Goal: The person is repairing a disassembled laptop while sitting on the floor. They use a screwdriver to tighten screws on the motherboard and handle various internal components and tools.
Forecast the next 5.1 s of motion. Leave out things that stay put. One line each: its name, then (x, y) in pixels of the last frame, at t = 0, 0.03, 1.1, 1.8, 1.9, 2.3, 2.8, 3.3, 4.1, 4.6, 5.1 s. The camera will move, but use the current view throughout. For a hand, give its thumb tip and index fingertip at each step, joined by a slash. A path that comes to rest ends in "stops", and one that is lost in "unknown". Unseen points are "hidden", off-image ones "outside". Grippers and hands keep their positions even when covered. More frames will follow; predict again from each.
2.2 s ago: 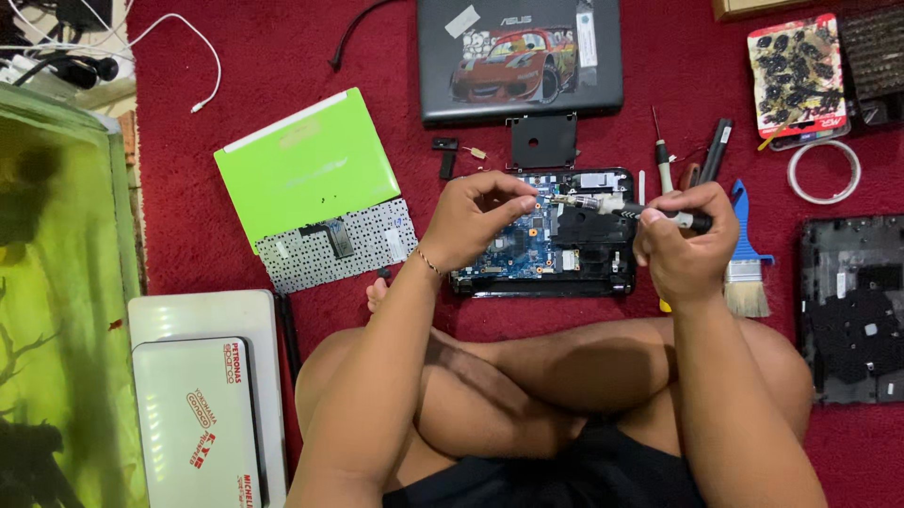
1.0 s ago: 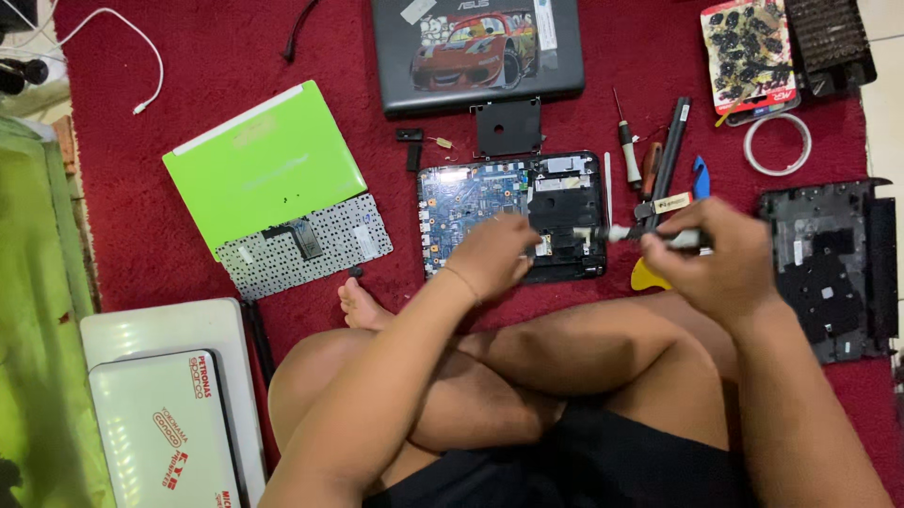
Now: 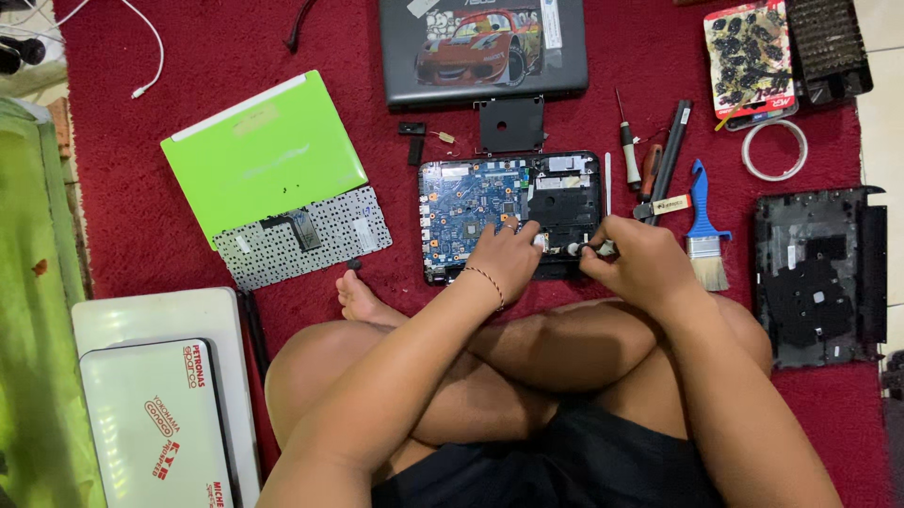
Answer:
black and grey screwdriver: (596, 250) (595, 250) (566, 244) (571, 251) (569, 249) (574, 250) (621, 247) (605, 243) (550, 241) (554, 245) (565, 244)
left hand: (531, 257)/(532, 256) (531, 257)/(532, 256) (532, 255)/(534, 254) (531, 254)/(530, 250) (531, 253)/(530, 250) (530, 263)/(535, 248) (540, 256)/(545, 246) (450, 294)/(440, 273) (482, 301)/(485, 302) (484, 321)/(479, 322) (432, 292)/(429, 294)
right hand: (588, 249)/(600, 243) (587, 251)/(599, 243) (570, 240)/(597, 234) (577, 248)/(605, 241) (565, 258)/(588, 227) (576, 253)/(597, 242) (622, 251)/(630, 236) (619, 238)/(625, 244) (570, 237)/(572, 234) (572, 241)/(574, 237) (579, 241)/(581, 238)

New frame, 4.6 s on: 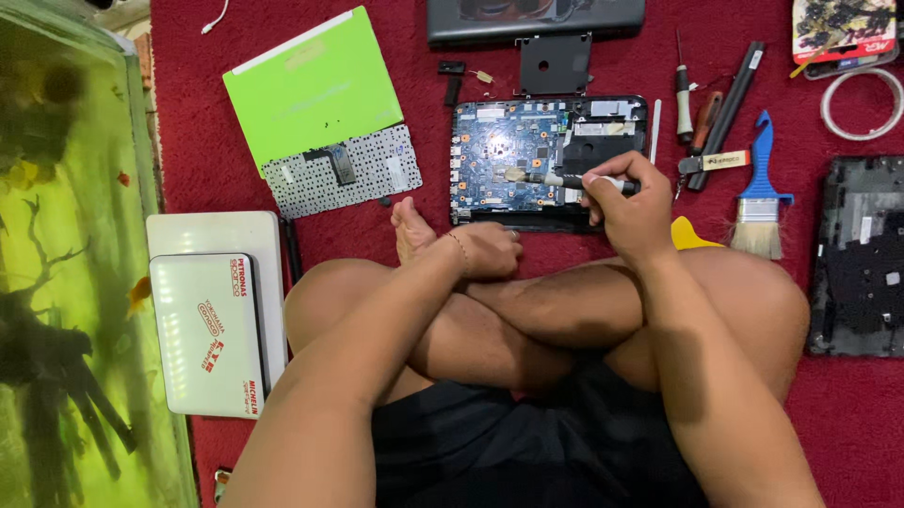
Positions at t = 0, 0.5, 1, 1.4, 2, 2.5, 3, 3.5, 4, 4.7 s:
black and grey screwdriver: (572, 181) (585, 181) (586, 174) (582, 173) (578, 174) (583, 171) (618, 179) stops
left hand: (503, 266)/(498, 268) (460, 241)/(457, 244) (486, 237)/(484, 239) (483, 229)/(484, 234) (491, 256)/(492, 244) (497, 232)/(496, 234) (512, 171)/(515, 171) (510, 161)/(511, 166) (498, 149)/(512, 157) (520, 162)/(530, 163)
right hand: (591, 177)/(594, 173) (599, 177)/(602, 174) (601, 171)/(604, 167) (597, 169)/(601, 165) (591, 171)/(595, 167) (599, 164)/(602, 160) (616, 177)/(638, 174) (602, 182)/(625, 176) (622, 174)/(640, 171) (624, 170)/(644, 177)

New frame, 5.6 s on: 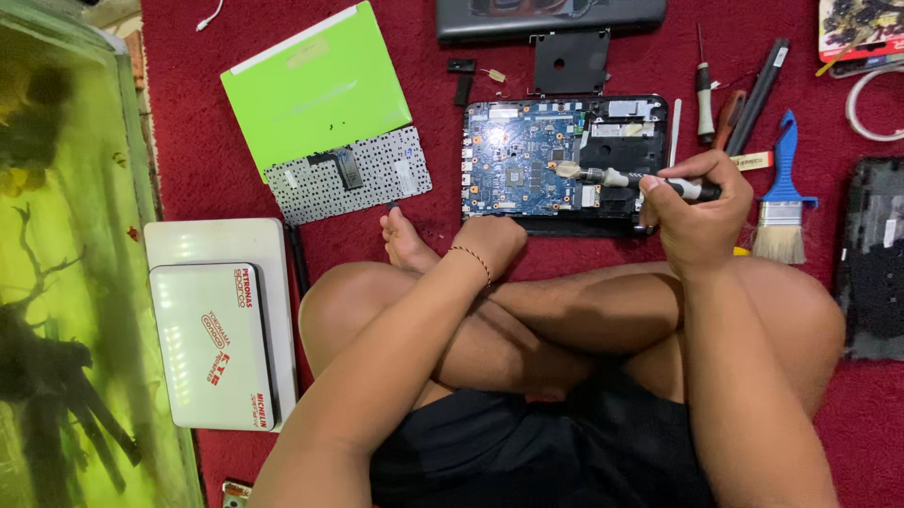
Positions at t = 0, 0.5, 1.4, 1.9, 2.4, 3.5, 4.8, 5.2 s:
black and grey screwdriver: (636, 181) (641, 181) (640, 196) (638, 197) (657, 192) (648, 203) (619, 204) (615, 201)
left hand: (495, 240)/(505, 247) (524, 244)/(523, 238) (546, 194)/(530, 182) (543, 195)/(532, 179) (555, 201)/(554, 164) (556, 240)/(584, 205) (551, 233)/(583, 204) (552, 231)/(586, 204)
right hand: (643, 173)/(667, 182) (650, 172)/(673, 172) (647, 191)/(670, 184) (651, 187)/(675, 181) (672, 186)/(692, 176) (647, 207)/(664, 193) (621, 211)/(657, 198) (622, 205)/(654, 183)

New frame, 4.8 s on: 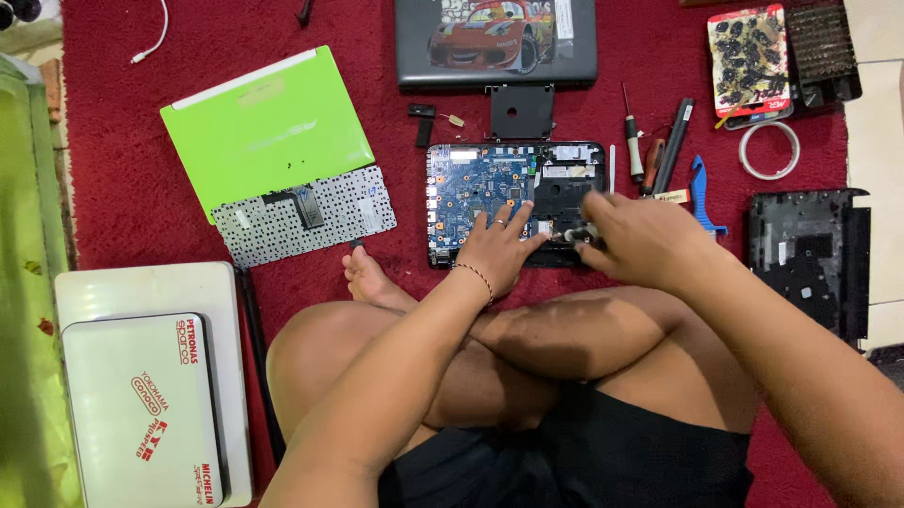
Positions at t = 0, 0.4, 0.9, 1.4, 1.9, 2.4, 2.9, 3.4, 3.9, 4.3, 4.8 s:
black and grey screwdriver: (579, 236) (577, 232) (575, 235) (576, 230) (575, 229) (577, 232) (579, 232) (708, 137) (613, 158) (621, 149) (567, 165)
left hand: (513, 264)/(541, 236) (515, 262)/(544, 236) (512, 262)/(541, 236) (513, 261)/(541, 236) (512, 263)/(541, 236) (511, 268)/(540, 236) (497, 236)/(518, 205) (449, 208)/(427, 163) (453, 206)/(417, 183) (457, 208)/(419, 189) (458, 198)/(431, 161)
right hand: (583, 241)/(611, 230) (584, 236)/(609, 217) (569, 233)/(598, 223) (566, 244)/(588, 211) (576, 230)/(603, 214) (584, 243)/(593, 219) (578, 237)/(598, 226) (715, 162)/(712, 157) (600, 190)/(611, 188) (596, 179)/(612, 179) (571, 178)/(577, 165)

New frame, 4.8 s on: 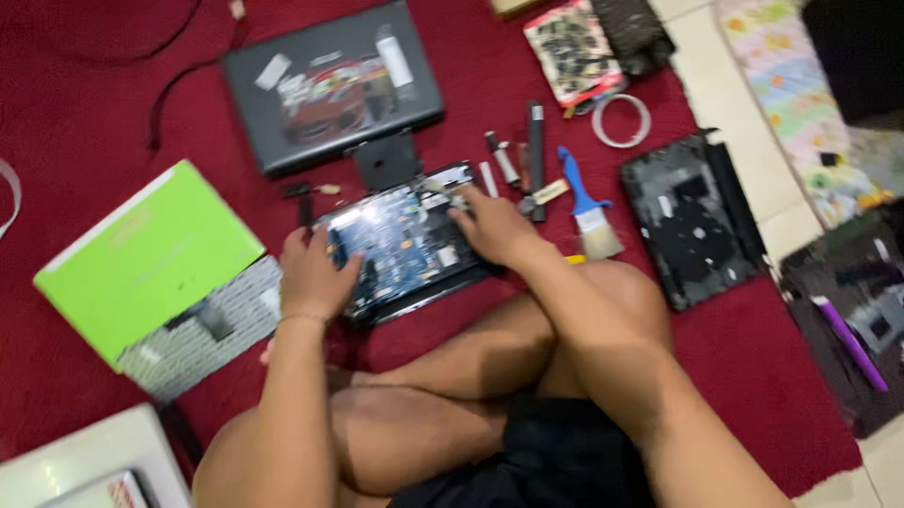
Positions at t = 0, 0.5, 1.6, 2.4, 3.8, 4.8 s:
black and grey screwdriver: (455, 199) (669, 228) (710, 231) (456, 214) (452, 231) (462, 221)
silver and black metal shield plate: (692, 237) (692, 237) (619, 184) (406, 233) (402, 253) (399, 248)
open laptop base with blue motherboard: (407, 247) (443, 240) stops
left hand: (362, 258)/(330, 230) (583, 274)/(586, 242) (554, 210)/(559, 160) (353, 239)/(365, 228) (359, 257)/(363, 250) (365, 252)/(362, 246)
right hand: (460, 210)/(466, 195) (648, 228)/(653, 214) (678, 212)/(687, 208) (442, 228)/(444, 222) (445, 247)/(450, 242) (451, 239)/(461, 230)

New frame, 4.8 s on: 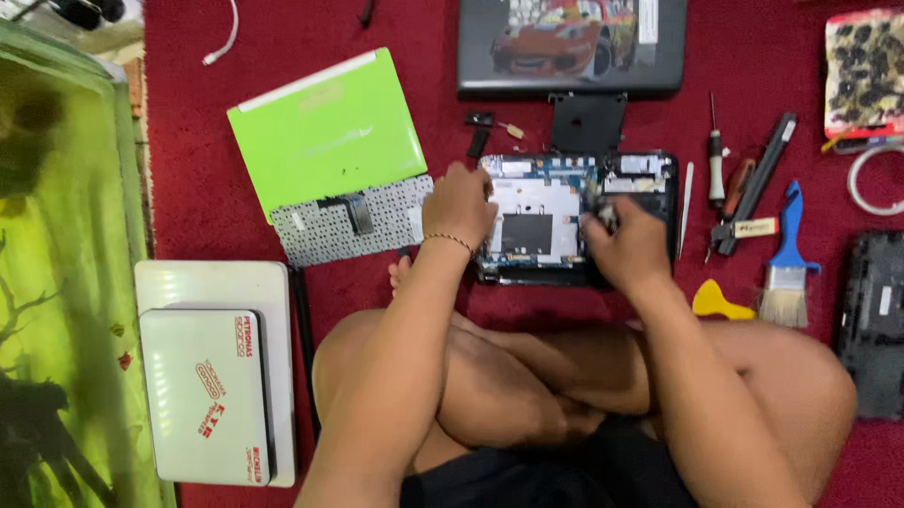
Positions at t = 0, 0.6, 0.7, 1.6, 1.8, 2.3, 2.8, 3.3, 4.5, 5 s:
black and grey screwdriver: (603, 212) (614, 216) (612, 215) (667, 200) (661, 208) (653, 210) (661, 207) (633, 228) (586, 254) (578, 257)
left hand: (490, 210)/(488, 202) (514, 278)/(513, 280) (516, 279)/(516, 285) (542, 186)/(549, 191) (544, 182)/(548, 195) (549, 189)/(547, 206) (538, 186)/(551, 190) (510, 233)/(537, 214) (526, 237)/(539, 217) (529, 236)/(542, 216)
right hand: (584, 227)/(597, 220) (618, 239)/(628, 205) (617, 239)/(626, 209) (680, 207)/(694, 199) (674, 202)/(699, 199) (660, 202)/(687, 204) (671, 200)/(697, 207) (630, 220)/(656, 216) (586, 256)/(598, 247) (576, 260)/(586, 254)

